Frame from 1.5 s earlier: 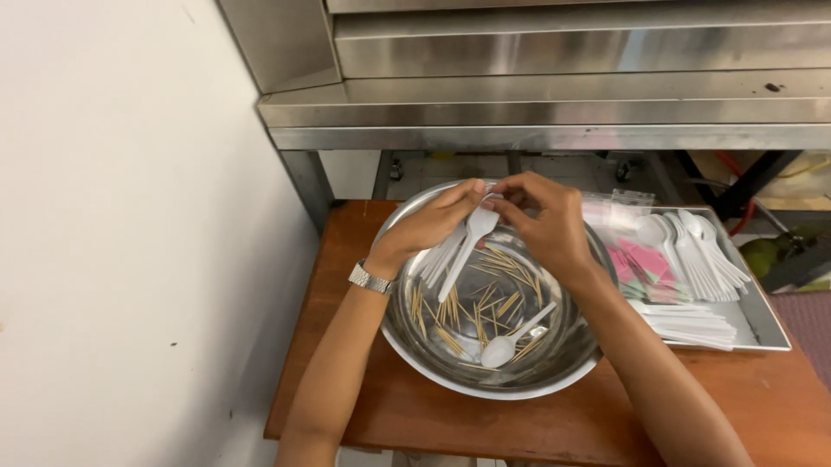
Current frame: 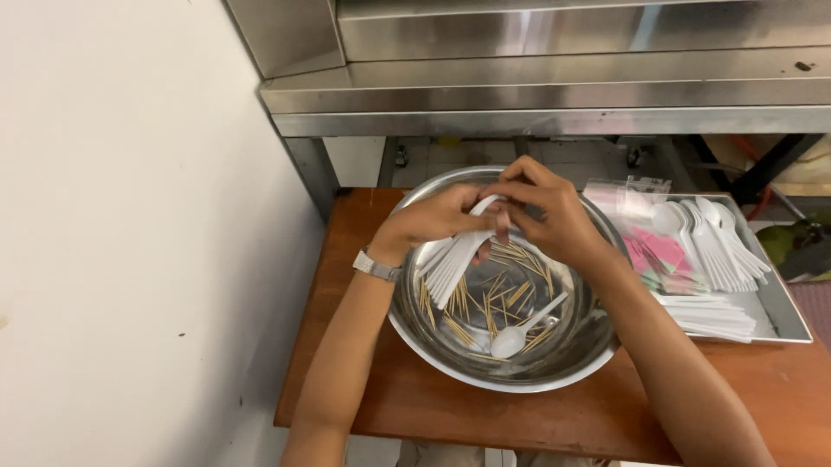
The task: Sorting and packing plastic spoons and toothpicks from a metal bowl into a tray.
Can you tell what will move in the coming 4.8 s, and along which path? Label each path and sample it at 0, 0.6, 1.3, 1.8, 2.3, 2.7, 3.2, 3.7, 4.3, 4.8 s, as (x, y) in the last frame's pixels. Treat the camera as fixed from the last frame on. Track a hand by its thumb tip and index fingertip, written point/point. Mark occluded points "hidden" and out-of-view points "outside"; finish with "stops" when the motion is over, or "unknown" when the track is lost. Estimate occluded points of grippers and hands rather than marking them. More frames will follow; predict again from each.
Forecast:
stack of white plastic spoons: (461, 252) (441, 219) (429, 201) (450, 200) (470, 215) (482, 223) (486, 228) (484, 237) (479, 182) (504, 196)
white plastic spoon: (525, 328) (525, 328) (522, 316) (533, 193) (507, 203) (505, 210) hidden hidden hidden hidden
left hand: (514, 222)/(514, 224) (482, 165)/(485, 179) (440, 124)/(461, 159) (459, 137)/(474, 144) (502, 158)/(523, 153) (506, 160)/(521, 164) (515, 172)/(535, 176) (518, 185)/(539, 182) (453, 132)/(465, 126) (483, 151)/(492, 135)
right hand: (493, 200)/(484, 192) (501, 279)/(499, 283) (507, 334)/(502, 318) (517, 159)/(513, 155) (513, 176)/(515, 170) (513, 173)/(513, 165) (513, 171)/(519, 164) (511, 175)/(516, 167) (510, 174)/(497, 163) (519, 178)/(485, 208)

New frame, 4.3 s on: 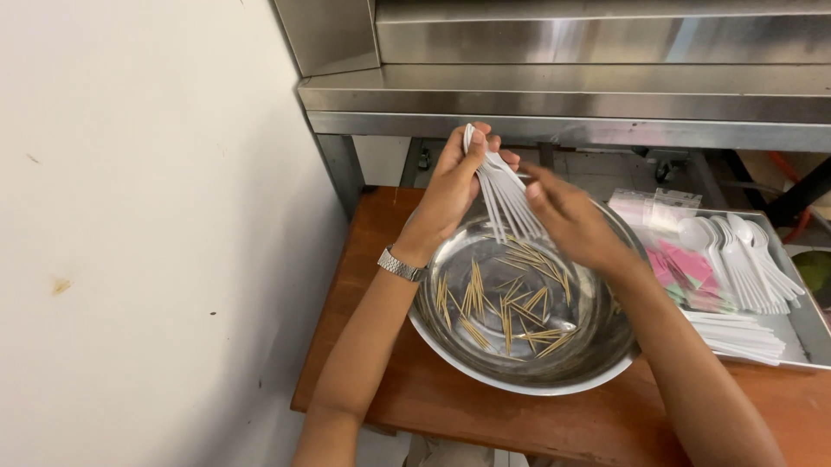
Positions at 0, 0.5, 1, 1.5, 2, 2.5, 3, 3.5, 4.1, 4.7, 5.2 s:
stack of white plastic spoons: (500, 187) (524, 200) (545, 216) (530, 190) (675, 213) (764, 245) (758, 247) (759, 253) stops
left hand: (477, 137)/(489, 132) (505, 157)/(515, 142) (529, 185)/(554, 165) (521, 175)/(522, 181) (529, 170)/(523, 149) (536, 170)/(544, 166) (537, 170)/(545, 172) (534, 173)/(540, 181) (536, 178)/(537, 195) (508, 172)/(502, 159) (424, 216)/(422, 213)
right hand: (531, 180)/(518, 169) (539, 184)/(504, 212) (525, 196)/(520, 204) (530, 189)/(530, 193) (659, 180)/(667, 181) (754, 226)/(783, 232) (752, 236)/(780, 238) (753, 237)/(786, 239) (754, 234)/(795, 234) outside outside

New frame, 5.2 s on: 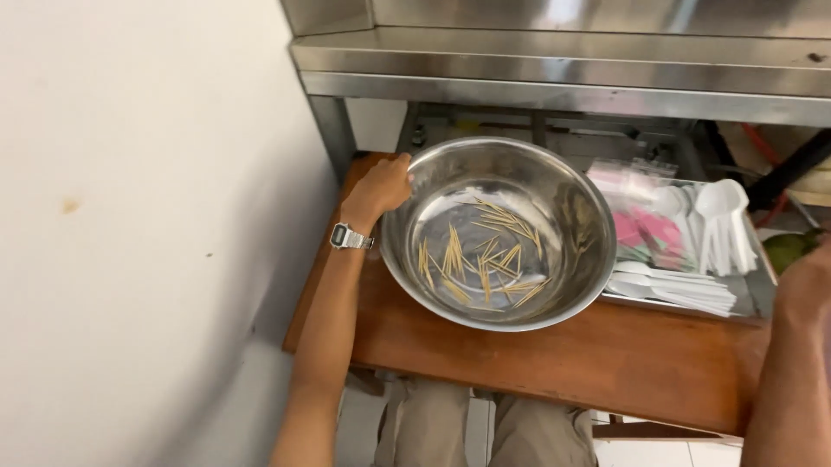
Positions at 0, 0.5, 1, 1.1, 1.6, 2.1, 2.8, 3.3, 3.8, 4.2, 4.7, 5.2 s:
bunch of wooden toothpicks: (483, 257) (483, 257) (483, 257) (483, 257) (489, 286) (496, 291) (494, 294) (482, 309) (481, 320) (481, 316) (482, 264) (532, 184)
left hand: (409, 174)/(408, 172) (402, 181)/(405, 160) (426, 172)/(432, 156) (425, 169)/(432, 152) (423, 174)/(428, 156) (453, 189)/(462, 184) (484, 259)/(478, 247) (470, 210)/(464, 215) (475, 214)/(454, 220) (476, 218)/(452, 222) (480, 201)/(481, 192) (521, 165)/(539, 188)

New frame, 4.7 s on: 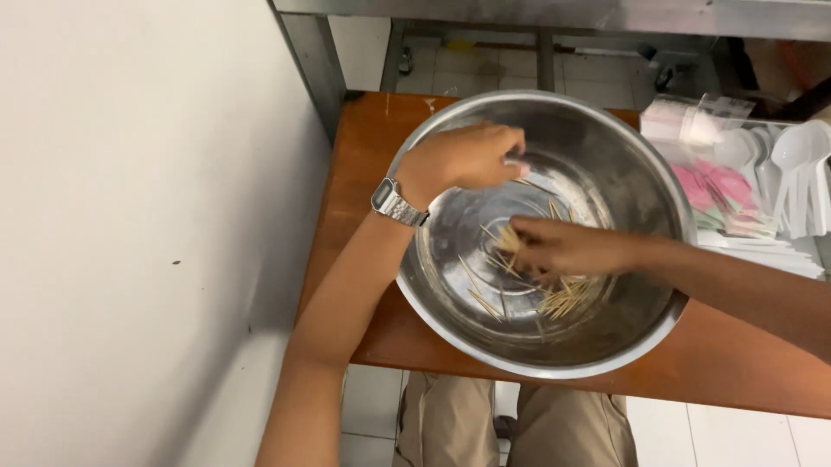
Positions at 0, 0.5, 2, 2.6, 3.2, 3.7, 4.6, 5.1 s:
bunch of wooden toothpicks: (510, 244) (596, 156) (618, 137) (595, 140) (568, 143) (564, 149) (574, 156) (581, 176)
left hand: (518, 175)/(515, 159) (617, 148)/(610, 164) (572, 194)/(576, 215) (548, 137)/(550, 161) (566, 127)/(566, 155) (513, 123)/(530, 101) (605, 134)/(601, 69) (620, 222)/(638, 157)
right hand: (524, 261)/(512, 247) (600, 127)/(568, 109) (660, 73)/(618, 109) (590, 99)/(556, 154) (541, 129)/(533, 154) (562, 129)/(551, 141) (613, 107)/(573, 175) (658, 93)/(568, 188)

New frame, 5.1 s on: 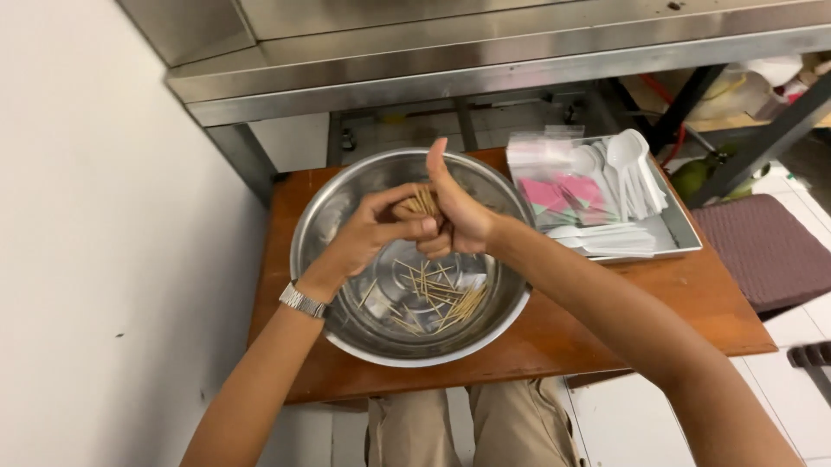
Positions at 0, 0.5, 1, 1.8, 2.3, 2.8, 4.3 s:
bunch of wooden toothpicks: (422, 205) (416, 198) (414, 200) (405, 197) (402, 190) (362, 190) (421, 191)
left hand: (436, 230)/(440, 185) (432, 206)/(414, 160) (431, 205)/(416, 163) (414, 196)/(406, 186) (416, 192)/(421, 194) (361, 172)/(363, 177) (458, 175)/(439, 160)
right hand: (444, 142)/(411, 215) (451, 141)/(389, 200) (447, 140)/(376, 177) (444, 151)/(405, 166) (418, 139)/(398, 140) (419, 146)/(398, 135) (468, 192)/(447, 195)

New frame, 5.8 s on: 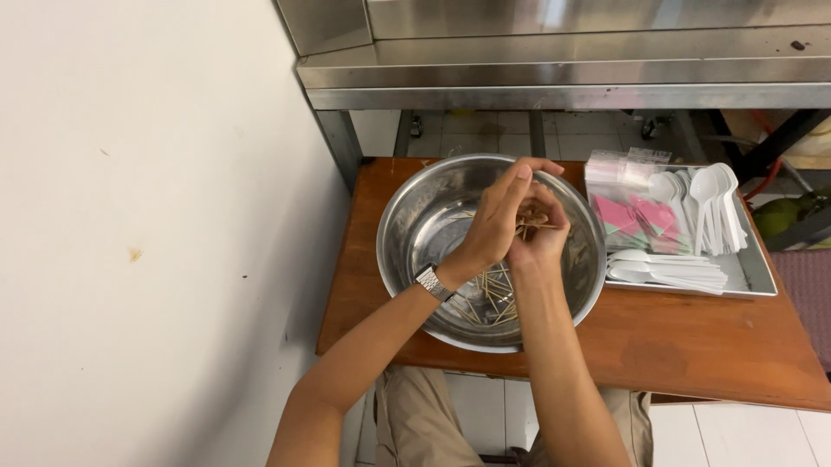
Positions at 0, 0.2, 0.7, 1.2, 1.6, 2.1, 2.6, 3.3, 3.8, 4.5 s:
bunch of wooden toothpicks: (530, 222) (533, 219) (537, 221) (485, 236) (491, 233) (498, 230) (497, 233) (515, 255) (513, 253) (487, 243)
left hand: (526, 169)/(571, 168) (530, 167)/(546, 154) (519, 187)/(511, 202) (462, 188)/(497, 194) (462, 188)/(504, 192) (468, 210)/(502, 198) (469, 200)/(503, 201) (515, 204)/(527, 230) (521, 208)/(519, 227) (486, 188)/(488, 225)
right hand: (548, 195)/(543, 197) (544, 195)/(541, 212) (539, 192)/(560, 163) (464, 217)/(447, 199) (466, 194)/(457, 168) (530, 150)/(481, 142) (517, 229)/(509, 196) (512, 299)/(507, 204) (507, 287)/(498, 200) (514, 253)/(511, 174)

